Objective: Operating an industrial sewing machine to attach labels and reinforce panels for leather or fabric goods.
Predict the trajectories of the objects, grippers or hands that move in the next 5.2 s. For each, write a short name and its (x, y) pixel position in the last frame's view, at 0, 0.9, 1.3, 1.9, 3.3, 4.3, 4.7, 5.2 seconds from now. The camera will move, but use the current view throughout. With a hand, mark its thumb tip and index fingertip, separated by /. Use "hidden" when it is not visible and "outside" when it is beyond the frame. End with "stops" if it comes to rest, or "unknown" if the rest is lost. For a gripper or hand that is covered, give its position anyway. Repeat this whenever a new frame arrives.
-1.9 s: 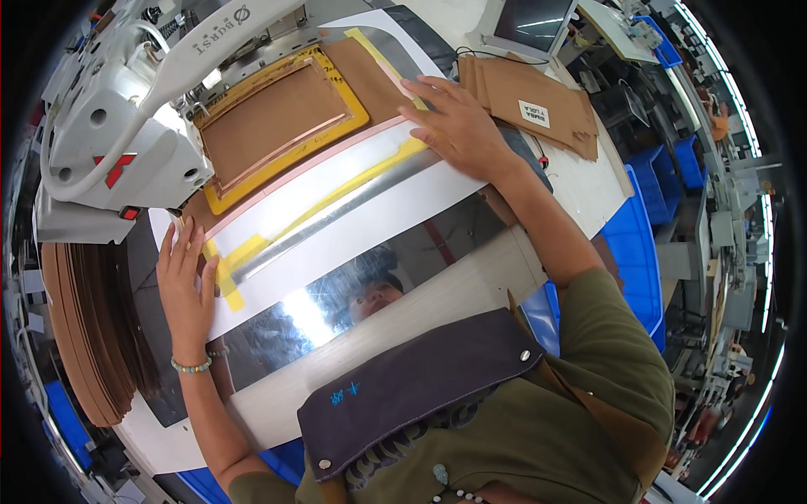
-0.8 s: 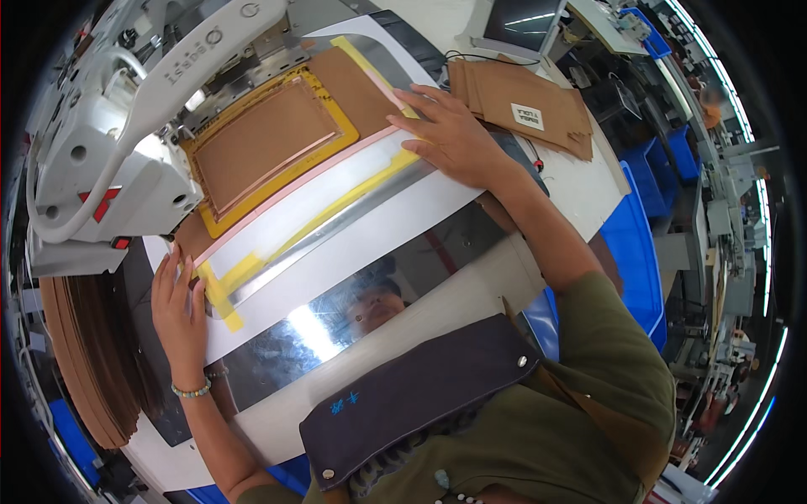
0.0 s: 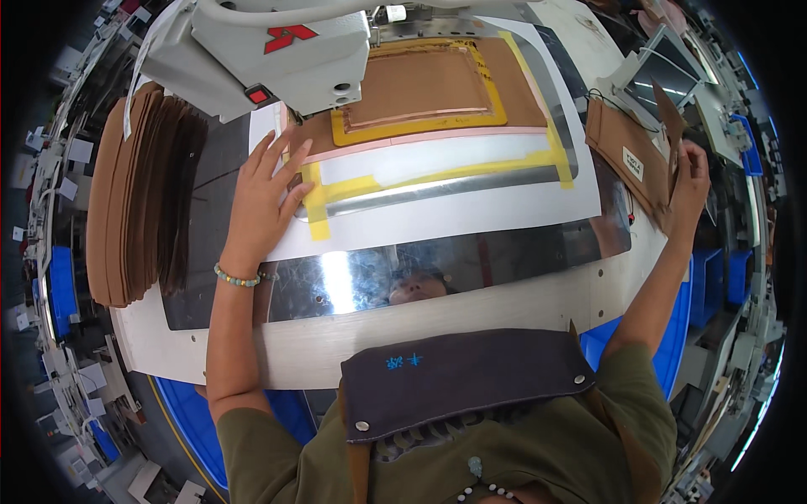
brown pocket piece with white label: (671, 139) (546, 196) (545, 194) (541, 194) (407, 86) (394, 90) (406, 87) (405, 85)
left hand: (300, 182)/(303, 144) (291, 186)/(294, 150) (290, 185)/(294, 149) (290, 183)/(294, 148) (321, 121)/(329, 103) (270, 125)/(274, 107) (326, 102)/(342, 80) (310, 79)/(323, 60)
right hand: (675, 148)/(674, 148) (529, 159)/(525, 122) (530, 157)/(528, 123) (529, 157)/(526, 122) (398, 94)/(389, 90) (376, 129)/(344, 130) (377, 127)/(347, 131) (376, 121)/(350, 123)

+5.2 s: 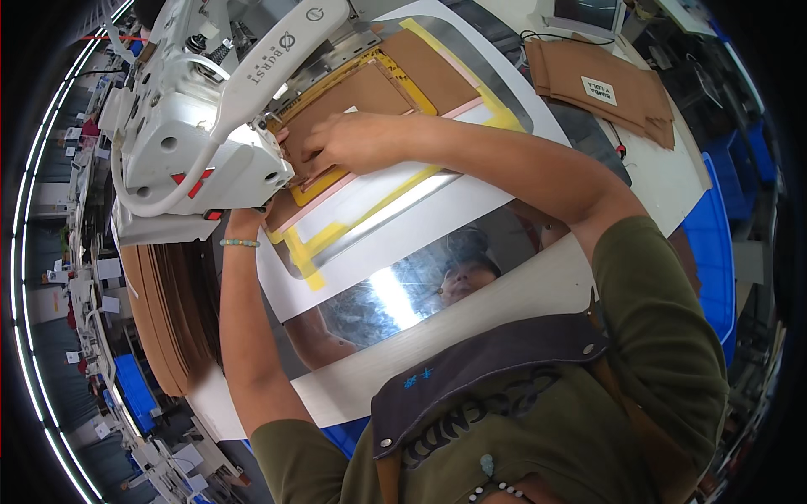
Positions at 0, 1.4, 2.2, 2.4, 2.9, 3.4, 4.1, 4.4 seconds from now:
brown pocket piece with white label: (348, 118) (369, 166) (379, 171) (381, 170) (373, 175) (367, 178) (334, 197) (314, 212)
left hand: (265, 152)/(270, 127) (265, 213)/(266, 199) (344, 223)/(347, 186) (348, 224)/(349, 186) (354, 221)/(352, 184) (377, 207)/(374, 173) (381, 199)/(374, 166) (360, 201)/(353, 172)
right hand: (335, 165)/(315, 176) (348, 182)/(319, 187) (429, 152)/(411, 124) (424, 152)/(411, 124) (419, 155)/(407, 128) (415, 161)/(408, 136) (385, 177)/(382, 155) (377, 191)/(359, 164)

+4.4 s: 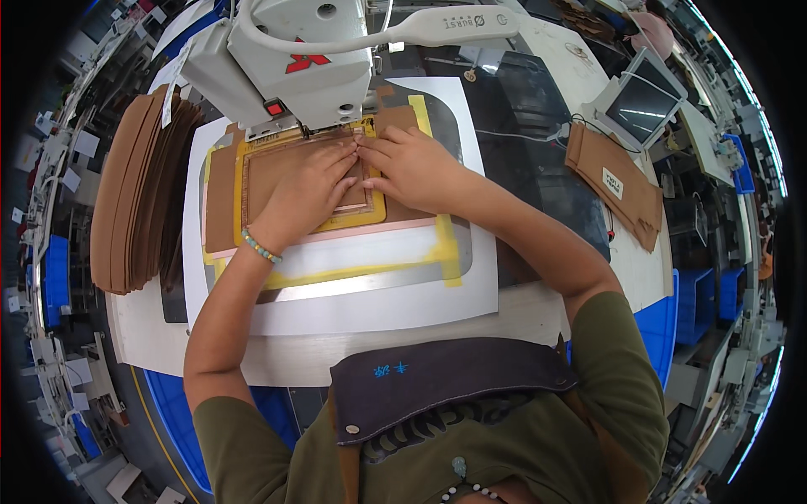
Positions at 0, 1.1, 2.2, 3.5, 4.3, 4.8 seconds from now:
large brown fabric panel: (306, 180) (306, 180) (306, 180) (306, 180) (306, 180) (366, 124)
brown pocket piece with white label: (304, 175) (278, 171) (279, 165) (311, 127) (311, 127) (382, 112)
left hand: (349, 182)/(355, 155) (305, 240)/(325, 197) (306, 232)/(327, 190) (231, 140)/(230, 133) (222, 162)/(221, 151) (295, 121)/(294, 113)
right hand: (369, 181)/(364, 151) (353, 234)/(341, 209) (400, 145)/(396, 133) (359, 184)/(364, 175) (391, 155)/(386, 144) (439, 167)/(437, 150)

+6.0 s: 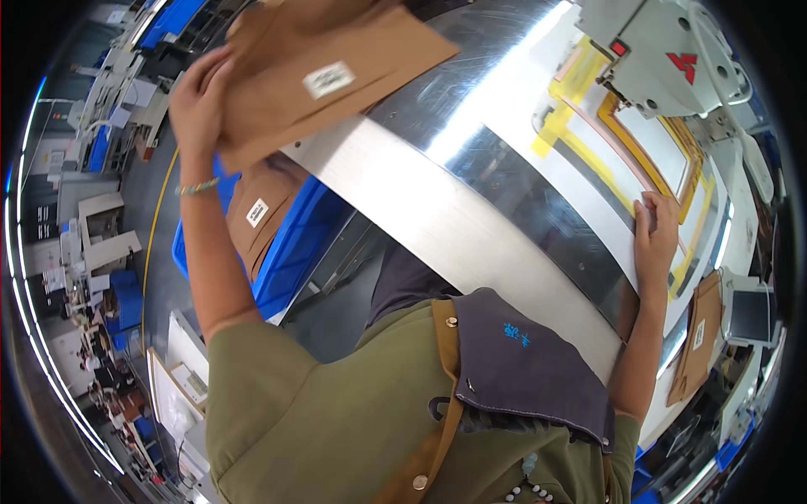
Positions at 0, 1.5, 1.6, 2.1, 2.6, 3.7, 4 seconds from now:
thin translucent tape strip: hidden hidden hidden (623, 168) (598, 170) (657, 231) (634, 123)
left hand: (229, 64)/(227, 53) (503, 133)/(521, 124) (505, 143)/(522, 135) (603, 167)/(618, 155) (589, 165)/(597, 152) (593, 141)/(604, 138) (561, 126)/(580, 100)
right hand: (640, 206)/(646, 198) (516, 439)/(513, 436) (527, 442)/(524, 439) (638, 204)/(644, 193) (626, 200)/(633, 201) (667, 184)/(664, 179) (659, 142)/(653, 135)

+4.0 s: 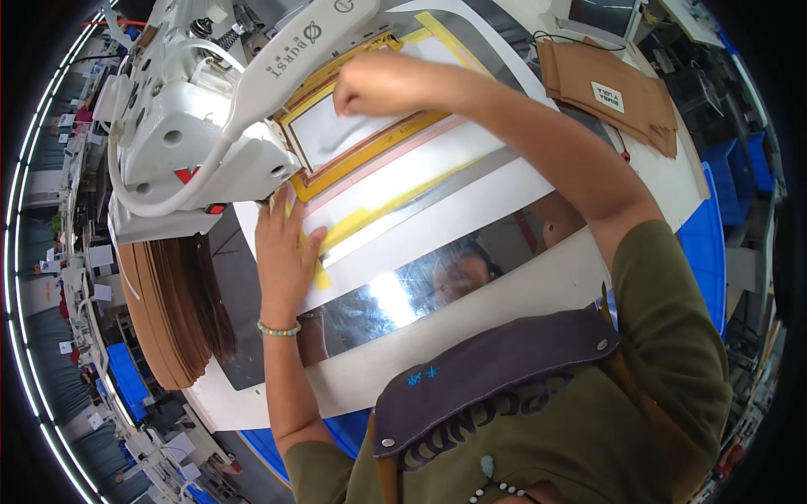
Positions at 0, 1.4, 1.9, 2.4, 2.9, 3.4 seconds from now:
thin translucent tape strip: (334, 130) (373, 135) (369, 141) (373, 139) (351, 147) hidden
left hand: (320, 229)/(298, 197) (332, 215)/(308, 177) (332, 213)/(308, 180) (332, 214)/(307, 176) (335, 216)/(305, 184) (157, 260)/(151, 256)
right hand: (354, 111)/(348, 112) (423, 105)/(412, 98) (426, 88)/(408, 91) (406, 89)/(409, 95) (316, 153)/(311, 155) (461, 70)/(443, 74)

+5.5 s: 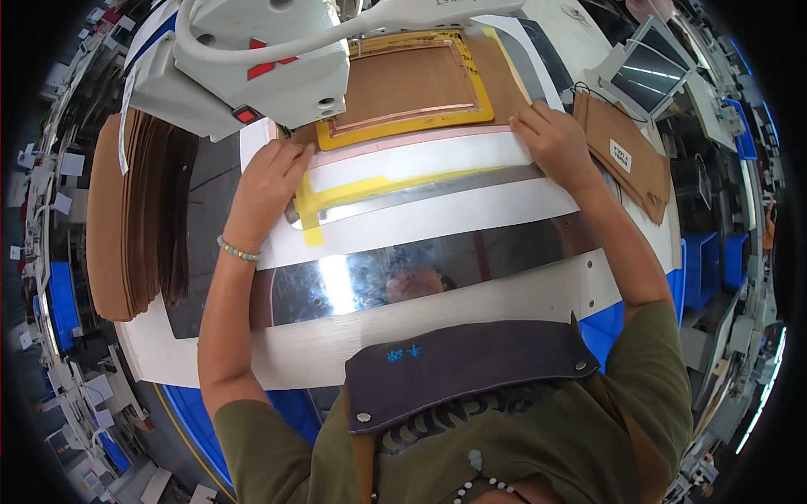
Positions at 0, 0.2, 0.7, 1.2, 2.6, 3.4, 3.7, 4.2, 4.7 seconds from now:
large brown fabric panel: (401, 88) (411, 92) (421, 92) stops
brown pocket piece with white label: (620, 152) (620, 152) (620, 152) (620, 152) (622, 155) (397, 87) (400, 88) (380, 89) (398, 87)
left hand: (283, 177)/(300, 149) (299, 187)/(317, 158) (298, 190)/(302, 150) (292, 189)/(286, 161) (254, 195)/(255, 159) (301, 129)/(303, 118) (322, 123)/(335, 100) (286, 119)/(297, 98) (324, 107)/(334, 84)
right hand: (519, 134)/(516, 130) (529, 135)/(523, 124) (516, 157)/(514, 120) (517, 155)/(519, 119) (626, 153)/(628, 153) (393, 94)/(387, 92) (379, 125)/(355, 115) (374, 132)/(338, 133) (374, 127)/(337, 125)

